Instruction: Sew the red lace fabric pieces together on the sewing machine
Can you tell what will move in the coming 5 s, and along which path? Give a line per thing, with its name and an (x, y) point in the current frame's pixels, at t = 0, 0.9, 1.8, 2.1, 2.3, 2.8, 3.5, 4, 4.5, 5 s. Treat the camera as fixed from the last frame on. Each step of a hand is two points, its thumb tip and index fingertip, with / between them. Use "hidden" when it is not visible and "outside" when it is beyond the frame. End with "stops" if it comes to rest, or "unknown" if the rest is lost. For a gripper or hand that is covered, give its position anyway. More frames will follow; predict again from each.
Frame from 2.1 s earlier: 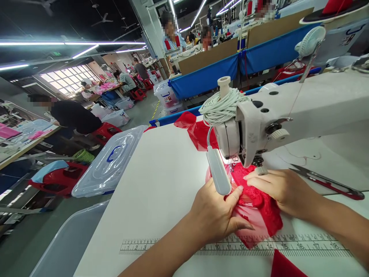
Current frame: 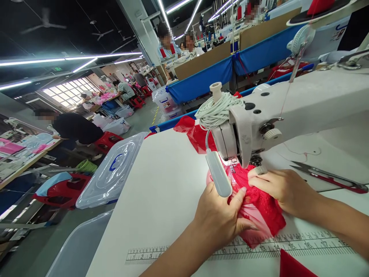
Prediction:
red lace and mesh fabric piece: (255, 206) (254, 200) (252, 179) (251, 179) (250, 184) (249, 177) (256, 201) stops
left hand: (262, 232)/(243, 189) (231, 199)/(237, 209) (240, 183)/(230, 188) (237, 192)/(230, 191) (238, 185)/(230, 191) (240, 186)/(230, 191) (268, 234)/(241, 188) (266, 234)/(241, 188) (268, 236)/(244, 187) (265, 233)/(243, 185)
right hand: (267, 184)/(258, 192) (257, 190)/(245, 194) (262, 186)/(262, 188) (259, 181)/(261, 187) (270, 181)/(257, 181) unknown

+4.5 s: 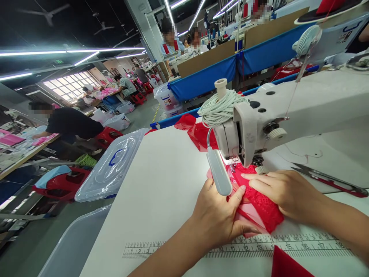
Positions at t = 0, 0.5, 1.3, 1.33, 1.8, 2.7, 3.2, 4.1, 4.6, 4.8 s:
red lace and mesh fabric piece: (256, 202) (254, 200) (254, 199) (254, 200) (254, 197) (251, 193) (250, 191) (244, 177) (247, 181) (245, 182)
left hand: (266, 236)/(243, 187) (262, 233)/(242, 184) (264, 234)/(241, 186) (264, 233)/(241, 186) (266, 241)/(241, 185) (273, 252)/(243, 191) (266, 240)/(242, 188) (228, 190)/(241, 187) (238, 193)/(239, 195) (238, 198)/(242, 200)
right hand: (265, 186)/(255, 192) (261, 184)/(249, 186) (260, 184)/(250, 187) (261, 183)/(250, 186) (266, 183)/(249, 186) (276, 188)/(252, 187) (272, 183)/(258, 188) (253, 188)/(249, 191) (262, 189)/(247, 184) (266, 189)/(253, 195)

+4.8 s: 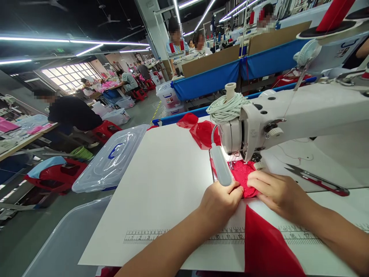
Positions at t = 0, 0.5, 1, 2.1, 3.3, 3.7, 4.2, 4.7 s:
red lace and mesh fabric piece: (243, 178) (243, 179) (242, 179) (240, 172) (240, 168) (239, 167) (237, 166) (235, 166)
red fabric cup piece: (268, 245) (268, 245) (268, 245) (267, 234) (263, 229) (262, 227) stops
left hand: (236, 192)/(238, 194) (261, 221)/(241, 198) (261, 220)/(240, 194) (278, 242)/(244, 190) (268, 225)/(239, 179) (271, 227)/(243, 180) (265, 220)/(238, 175) (270, 225)/(239, 180)
right hand: (261, 185)/(249, 190) (261, 189)/(254, 195) (258, 187)/(252, 192) (258, 188)/(243, 190) (256, 186)/(240, 185) (256, 185)/(240, 183) (257, 182)/(241, 183) (255, 179)/(242, 182)

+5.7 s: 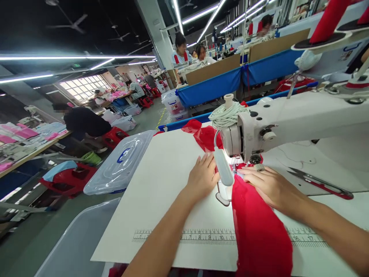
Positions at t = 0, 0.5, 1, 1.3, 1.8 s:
red lace and mesh fabric piece: (238, 166) (212, 173) (212, 188) (212, 192) (213, 194)
red fabric cup piece: (259, 227) (256, 234) (258, 230) (258, 232) (259, 233)
left hand: (219, 175)/(219, 164) (213, 199)/(211, 203) (203, 173)/(215, 181) (195, 173)/(215, 175) (205, 184)/(207, 182)
right hand: (262, 182)/(244, 185) (223, 209)/(210, 202) (224, 229)/(213, 222) stops

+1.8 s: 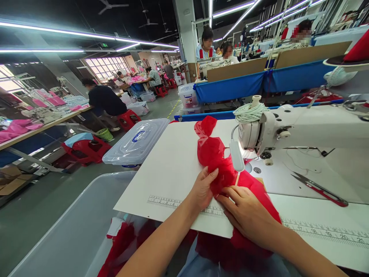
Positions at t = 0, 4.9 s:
left hand: (218, 165)/(219, 165) outside

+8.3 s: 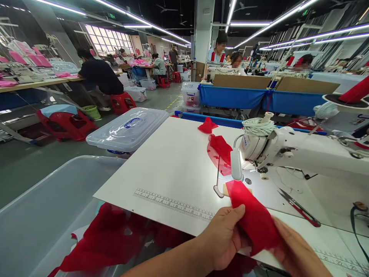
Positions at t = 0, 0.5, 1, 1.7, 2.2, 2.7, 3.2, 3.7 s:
red fabric cup piece: (254, 218) (250, 222) (243, 222) (246, 222) (247, 222) (245, 219) (244, 218) (249, 217)
left hand: (249, 203)/(254, 215) (232, 227)/(228, 235) (247, 196)/(242, 200) (252, 202)/(237, 198) (241, 201)/(243, 183) (236, 200)/(242, 196) (222, 178)/(224, 179) (236, 192)/(236, 185)
right hand: (270, 217)/(257, 217) (261, 202)/(259, 199) (253, 210)/(254, 197) (258, 199)/(258, 190) (262, 207)/(243, 192) (250, 198)/(237, 193) (249, 196)/(234, 182) (253, 194)/(236, 182)

